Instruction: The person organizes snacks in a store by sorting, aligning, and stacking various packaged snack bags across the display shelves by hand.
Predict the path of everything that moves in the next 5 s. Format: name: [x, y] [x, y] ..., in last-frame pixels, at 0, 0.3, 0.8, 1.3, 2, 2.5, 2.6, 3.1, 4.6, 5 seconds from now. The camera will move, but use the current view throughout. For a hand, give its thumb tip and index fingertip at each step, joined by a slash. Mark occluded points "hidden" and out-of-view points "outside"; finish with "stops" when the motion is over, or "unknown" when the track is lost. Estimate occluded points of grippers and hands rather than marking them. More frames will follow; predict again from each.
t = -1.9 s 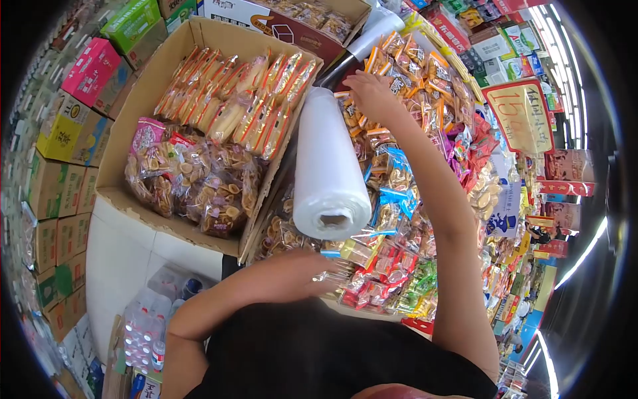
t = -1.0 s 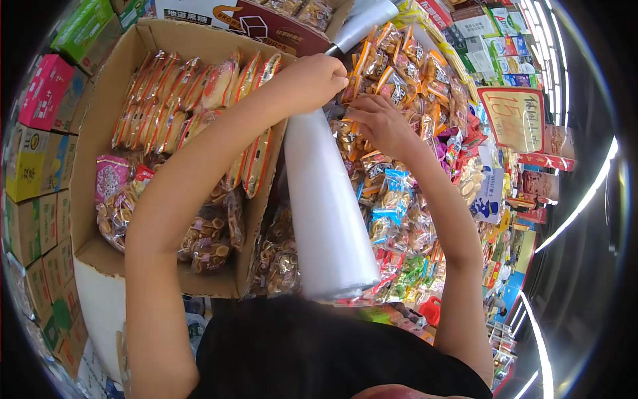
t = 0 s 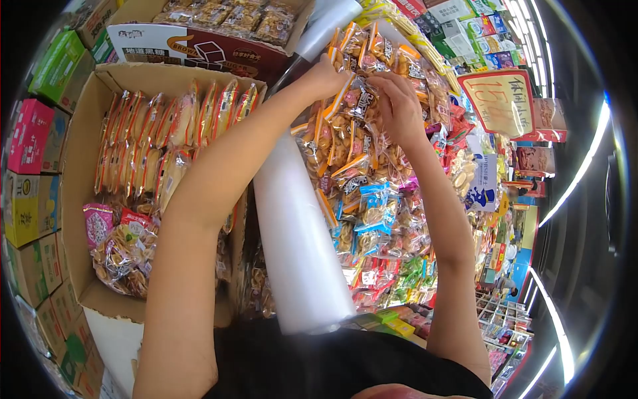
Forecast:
orange-edged clear snack bag: [380, 48] [380, 48] [395, 51] [388, 52] [393, 53] [376, 49] stops
orange-edged clear snack bag: [346, 55] [348, 52] [359, 46] [363, 42] [370, 45] [354, 55] [353, 56] [347, 62] [341, 71] [341, 71]
left hand: [347, 74]/[333, 60] [353, 76]/[333, 56] [351, 63]/[346, 54] [365, 66]/[367, 61] [374, 63]/[372, 61] [353, 55]/[349, 48] [348, 54]/[342, 50] [339, 81]/[332, 82] [332, 121]/[327, 112] [334, 127]/[329, 115]
right hand: [383, 93]/[374, 80] [375, 77]/[374, 60] [399, 69]/[405, 68] [398, 73]/[404, 72] [404, 75]/[410, 75] [371, 82]/[378, 77] [373, 86]/[379, 81] [352, 112]/[355, 94] [369, 141]/[361, 130] [372, 147]/[365, 135]

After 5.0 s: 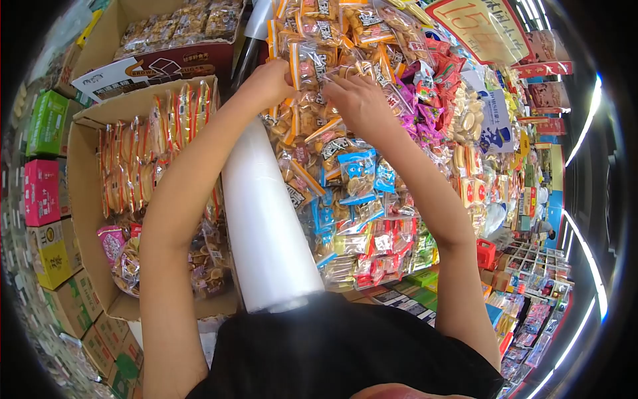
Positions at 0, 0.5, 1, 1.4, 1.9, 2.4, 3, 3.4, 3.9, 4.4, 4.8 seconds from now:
blue-edged clear cookie bag: [329, 213] [329, 213] [329, 213] [329, 213] [329, 213] [329, 213] [329, 213] [329, 213] [336, 207] [342, 205] [333, 226]
blue-edged clear cookie bag: [363, 209] [363, 209] [363, 209] [363, 209] [363, 209] [363, 209] [363, 209] [363, 209] [375, 202] [395, 194] [416, 190]
blue-edged clear cookie bag: [385, 176] [385, 176] [385, 176] [385, 176] [385, 176] [385, 176] [385, 176] [398, 181] [422, 208] stops
orange-edged clear snack bag: [300, 185] [300, 185] [300, 185] [300, 185] [308, 179] [365, 117] [355, 111] stops
left hand: [295, 93]/[288, 84] [230, 103]/[225, 97] [163, 233]/[168, 228] [193, 278]/[197, 272] [215, 307]/[217, 301] [243, 312]/[244, 306] [323, 242]/[315, 233] [328, 218]/[309, 216] [331, 218]/[310, 205] [335, 209]/[323, 197] [322, 229]/[318, 220]
right hand: [336, 102]/[324, 91] [393, 162]/[391, 154] [373, 272]/[377, 270] [338, 226]/[340, 212] [322, 189]/[329, 186] [386, 148]/[385, 143] [352, 186]/[370, 149] [396, 197]/[405, 163] [356, 233]/[376, 201] [392, 207]/[415, 177] [410, 194]/[413, 177]

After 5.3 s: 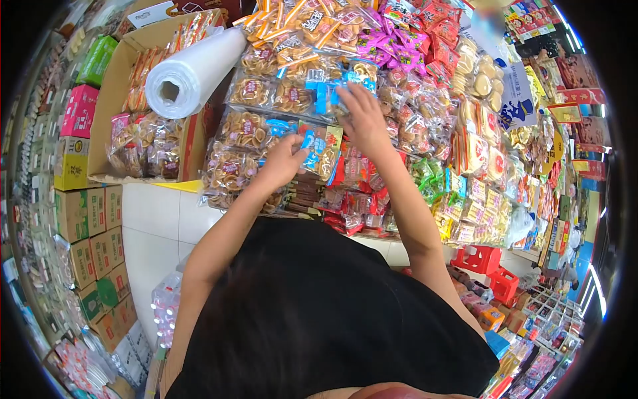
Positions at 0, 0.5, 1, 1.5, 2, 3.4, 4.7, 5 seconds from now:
blue-edged clear cookie bag: [278, 137] [278, 137] [278, 137] [278, 137] [278, 137] [285, 154] [285, 144] [284, 149]
blue-edged clear cookie bag: [319, 153] [312, 159] [316, 165] [315, 166] [321, 137] [351, 65] stops
blue-edged clear cookie bag: [337, 100] [332, 108] [330, 113] stops
blue-edged clear cookie bag: [361, 76] [361, 76] [353, 79] [348, 83] [342, 88] stops
left hand: [308, 150]/[304, 144] [294, 155]/[294, 150] [297, 161]/[298, 156] [296, 161]/[298, 155] [289, 150]/[294, 142] [272, 155]/[279, 152] [266, 155]/[268, 148] [269, 156]/[268, 149]
right hand: [344, 120]/[344, 88] [346, 125]/[349, 96] [357, 80]/[353, 64] [336, 103]/[331, 82] [333, 132]/[332, 114] [284, 140]/[270, 127] [299, 139]/[301, 129] [300, 140]/[300, 136]

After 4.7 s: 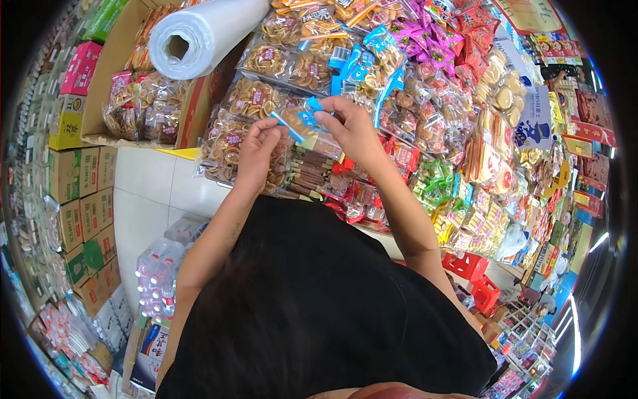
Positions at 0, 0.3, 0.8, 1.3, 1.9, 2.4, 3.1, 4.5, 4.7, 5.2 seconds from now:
blue-edged clear cookie bag: [299, 122] [297, 127] [301, 130] [308, 132] [303, 131] [306, 131] [308, 128] [314, 130] stops
left hand: [276, 130]/[278, 123] [279, 131]/[279, 124] [278, 131]/[285, 131] [283, 132]/[290, 131] [279, 129]/[287, 129] [283, 130]/[291, 131] [283, 129]/[290, 127] [291, 133]/[294, 134] [288, 134]/[293, 132] [293, 132]/[297, 132]
right hand: [316, 119]/[319, 108] [318, 120]/[318, 116] [324, 124]/[323, 120] [332, 121]/[333, 118] [326, 125]/[326, 122] [329, 124]/[332, 126] [337, 121]/[335, 118] [340, 123]/[340, 129] stops

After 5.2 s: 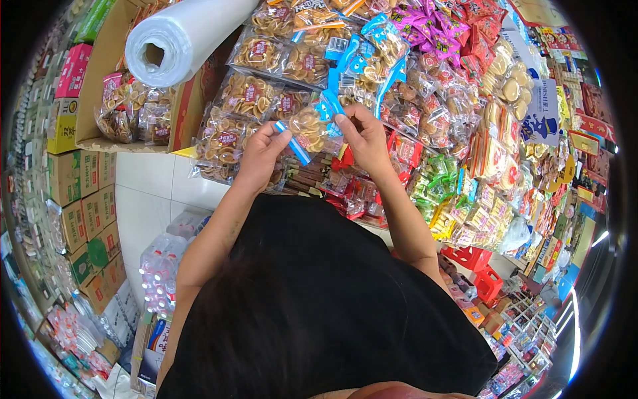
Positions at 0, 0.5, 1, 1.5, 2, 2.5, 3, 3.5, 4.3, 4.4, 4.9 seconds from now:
right hand: [337, 120]/[338, 123] [337, 118]/[335, 112] [333, 122]/[325, 121] stops

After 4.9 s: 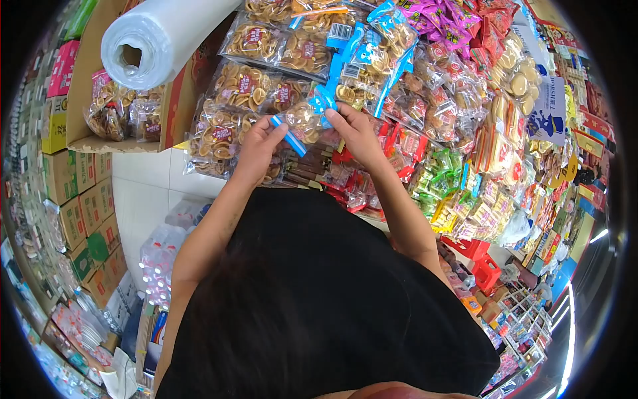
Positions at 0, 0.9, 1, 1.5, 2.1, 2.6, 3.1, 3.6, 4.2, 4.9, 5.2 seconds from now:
blue-edged clear cookie bag: [304, 121] [304, 121] [303, 121] [304, 121] [304, 121] [298, 112] [297, 81] [317, 34] [318, 47] stops
left hand: [283, 124]/[288, 123] [284, 125]/[288, 124] [285, 125]/[288, 123] [284, 125]/[288, 123] [284, 125]/[288, 123] [277, 115]/[282, 115] [274, 84]/[278, 83] [293, 23]/[303, 27] [256, 99]/[263, 97] [214, 111]/[197, 95] [220, 115]/[203, 100]
right hand: [328, 112]/[321, 115] [327, 111]/[320, 114] [327, 111]/[320, 115] [328, 111]/[319, 114] [328, 111]/[320, 115] [341, 107]/[325, 118] [333, 111]/[322, 113] [334, 113]/[323, 112] [333, 117]/[324, 117] [391, 125]/[399, 109] [389, 126]/[395, 111]

